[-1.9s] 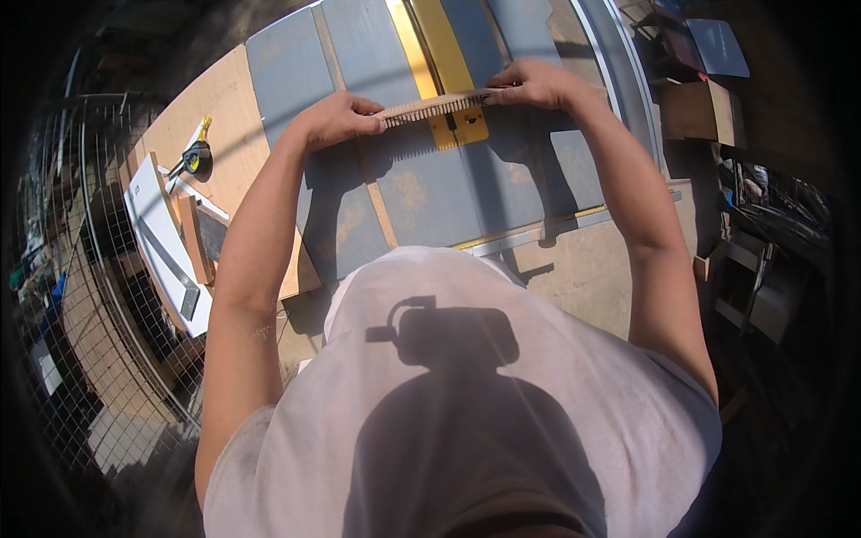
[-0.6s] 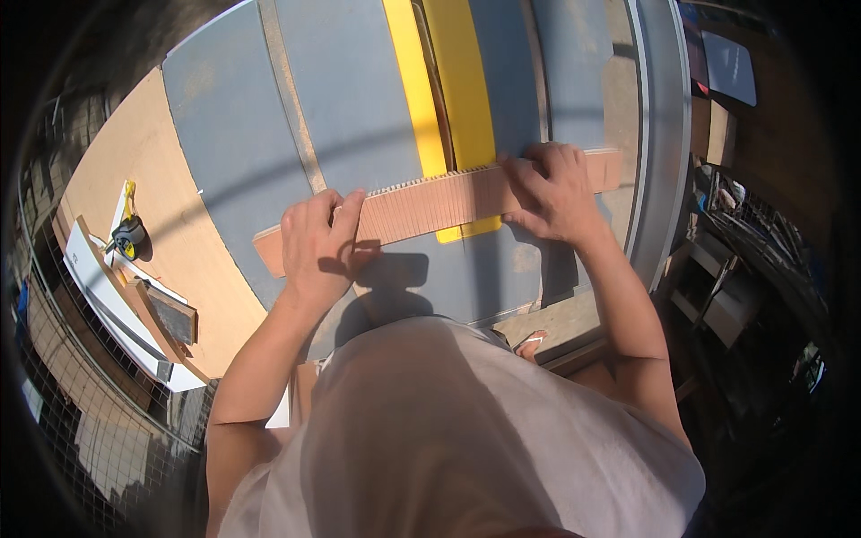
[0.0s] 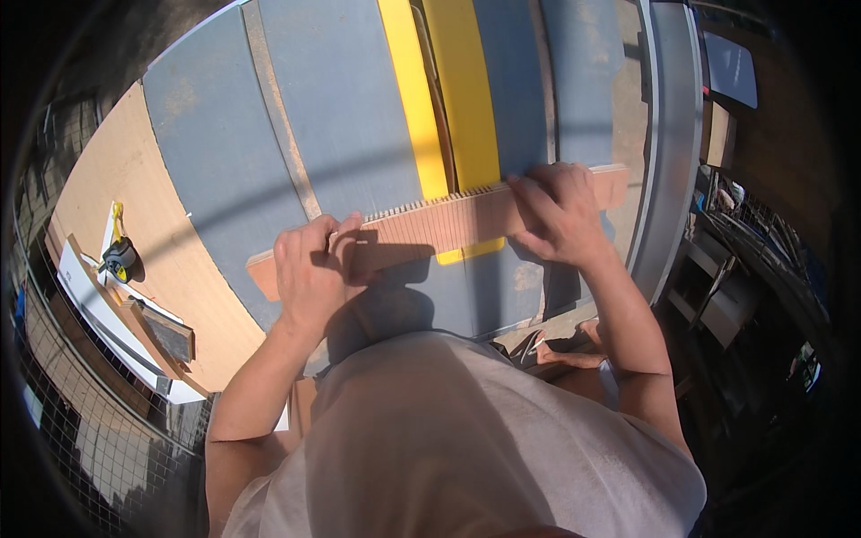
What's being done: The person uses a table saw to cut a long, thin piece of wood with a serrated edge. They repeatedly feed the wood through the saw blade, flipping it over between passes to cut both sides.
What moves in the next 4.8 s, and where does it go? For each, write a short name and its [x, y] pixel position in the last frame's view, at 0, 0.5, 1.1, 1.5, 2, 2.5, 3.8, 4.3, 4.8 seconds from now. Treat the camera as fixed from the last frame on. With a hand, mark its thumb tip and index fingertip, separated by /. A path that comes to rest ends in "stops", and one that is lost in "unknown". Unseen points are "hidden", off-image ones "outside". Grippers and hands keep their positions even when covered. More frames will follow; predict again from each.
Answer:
long wooden strip with kerf cuts: [439, 225] [442, 231] [441, 225] [441, 220] [441, 197] [437, 173] [426, 108] [425, 58] [451, 101]
left hand: [370, 278]/[356, 218] [372, 278]/[355, 233] [367, 277]/[361, 217] [364, 270]/[360, 206] [364, 250]/[349, 182] [360, 231]/[344, 159] [348, 175]/[324, 100] [339, 127]/[314, 53] [323, 155]/[308, 119]
right hand: [513, 230]/[515, 179] [513, 234]/[518, 194] [513, 236]/[521, 181] [514, 230]/[521, 173] [516, 212]/[524, 147] [525, 187]/[518, 123] [518, 123]/[513, 61] [511, 75]/[502, 13] [558, 109]/[578, 79]

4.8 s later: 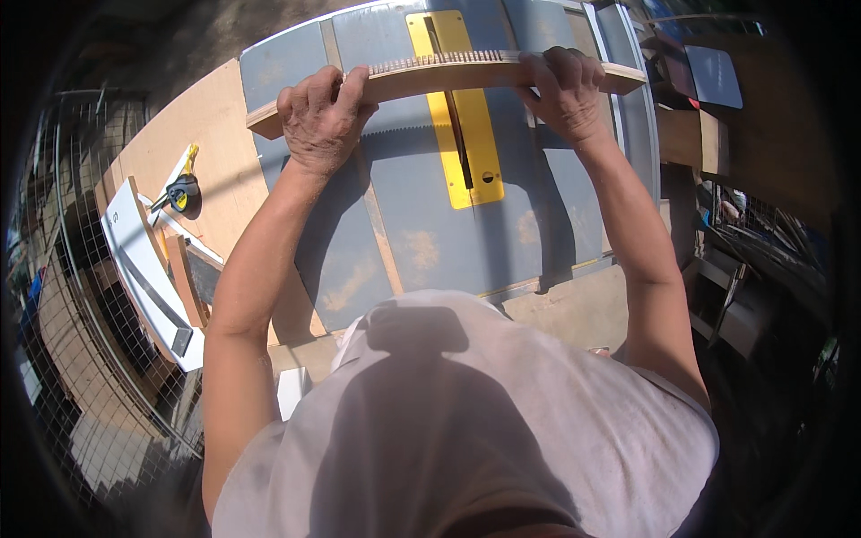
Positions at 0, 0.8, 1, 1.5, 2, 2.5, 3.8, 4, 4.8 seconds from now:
long wooden strip with kerf cuts: [447, 73] [458, 174] [455, 177] [453, 161] [449, 148] [448, 130] [436, 24] [456, 93] [455, 183]
left hand: [369, 109]/[369, 70] [401, 212]/[398, 161] [398, 212]/[397, 162] [399, 196]/[396, 145] [393, 186]/[390, 135] [391, 168]/[385, 118] [372, 65]/[373, 22] [382, 121]/[388, 84] [403, 218]/[398, 170]
right hand: [519, 82]/[519, 53] [519, 185]/[513, 142] [515, 186]/[510, 141] [512, 170]/[510, 128] [509, 157]/[508, 116] [518, 144]/[508, 97] [510, 42]/[508, 7] [530, 103]/[535, 74] [516, 192]/[513, 146]

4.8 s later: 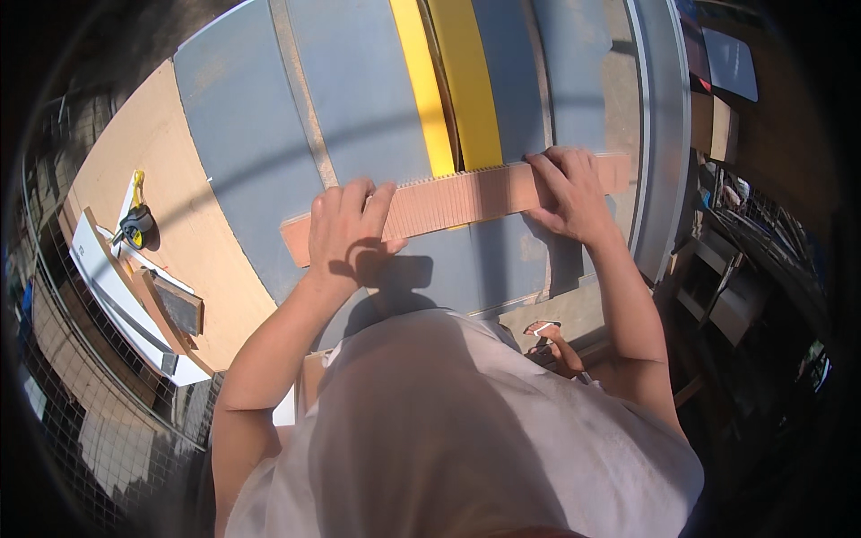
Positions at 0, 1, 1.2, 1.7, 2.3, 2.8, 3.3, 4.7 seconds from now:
long wooden strip with kerf cuts: [460, 199] [460, 179] [459, 169] [454, 147] [449, 115] [441, 79] [442, 24] [466, 191]
left hand: [397, 240]/[390, 186] [388, 225]/[383, 165] [389, 218]/[383, 155] [384, 197]/[375, 135] [381, 163]/[370, 103] [371, 129]/[360, 70] [360, 70]/[352, 9] [401, 229]/[396, 177]
right hand: [531, 208]/[532, 154] [526, 189]/[532, 134] [526, 182]/[534, 128] [534, 166]/[533, 105] [536, 132]/[526, 74] [530, 100]/[518, 43] [524, 43]/outside [532, 205]/[536, 153]

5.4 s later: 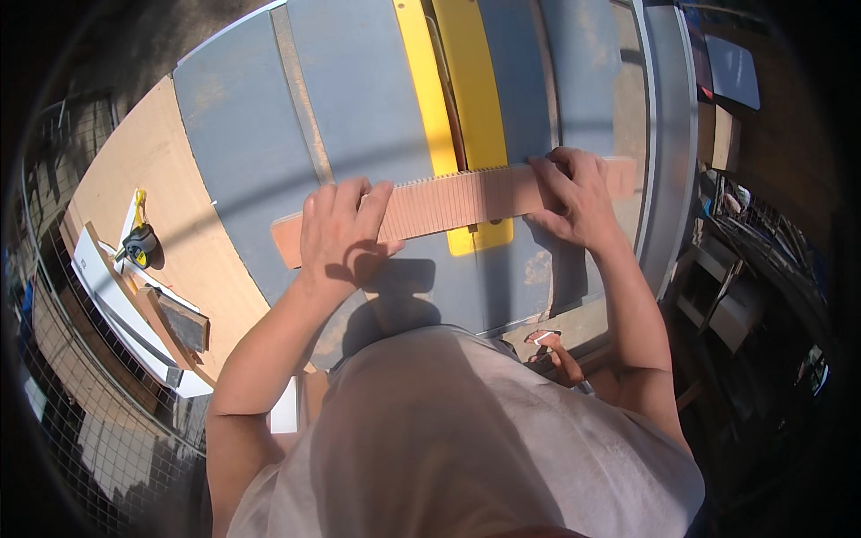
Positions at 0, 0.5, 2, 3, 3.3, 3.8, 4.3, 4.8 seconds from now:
long wooden strip with kerf cuts: [461, 199] [459, 167] [458, 39] [472, 209] [470, 219] [467, 214] [467, 208] [464, 204]
left hand: [392, 245]/[387, 185] [388, 214]/[379, 154] [377, 96]/[356, 35] [396, 246]/[392, 191] [399, 259]/[392, 205] [390, 253]/[390, 199] [393, 251]/[390, 193] [387, 251]/[385, 190]
right hand: [529, 215]/[537, 159] [540, 183]/[536, 126] [531, 57]/[531, 5] [517, 227]/[527, 176] [519, 235]/[532, 186] [516, 236]/[527, 178] [523, 225]/[525, 170] [520, 222]/[522, 165]

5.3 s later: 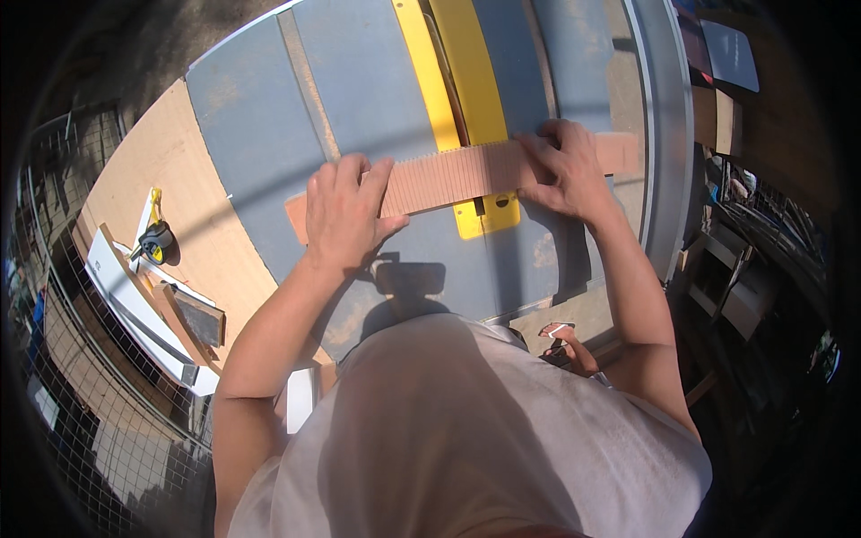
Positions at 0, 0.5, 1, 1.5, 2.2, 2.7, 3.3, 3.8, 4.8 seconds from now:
long wooden strip with kerf cuts: [467, 174] [464, 156] [461, 136] [457, 107] [446, 36] [492, 163] [481, 195] stops
left hand: [398, 220]/[387, 162] [392, 208]/[381, 149] [388, 191]/[376, 129] [386, 166]/[368, 103] [363, 84]/[347, 32] [416, 216]/[393, 168] [413, 237]/[400, 182] [415, 247]/[397, 191] [412, 245]/[400, 187]
right hand: [519, 190]/[521, 135] [525, 173]/[520, 117] [527, 152]/[514, 94] [523, 126]/[509, 67] [502, 53]/[494, 1] [567, 178]/[544, 123] [532, 209]/[533, 162] stops

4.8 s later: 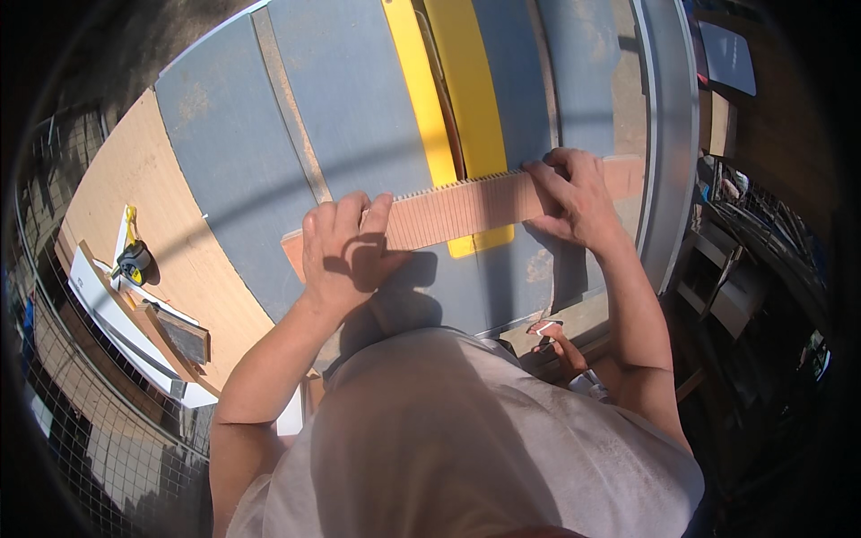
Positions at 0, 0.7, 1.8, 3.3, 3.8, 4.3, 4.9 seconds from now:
long wooden strip with kerf cuts: [470, 207] [462, 174] [433, 84] [487, 184] [490, 222] [472, 234] [462, 212]
left hand: [398, 258]/[386, 197] [388, 227]/[371, 165] [353, 162]/[328, 110] [396, 243]/[377, 194] [408, 266]/[394, 211] [399, 274]/[386, 218] [388, 261]/[387, 206]
right hand: [530, 221]/[531, 164] [531, 184]/[524, 128] [527, 95]/[503, 35] [543, 188]/[529, 143] [550, 233]/[534, 176] [518, 247]/[519, 197] [518, 220]/[508, 169]

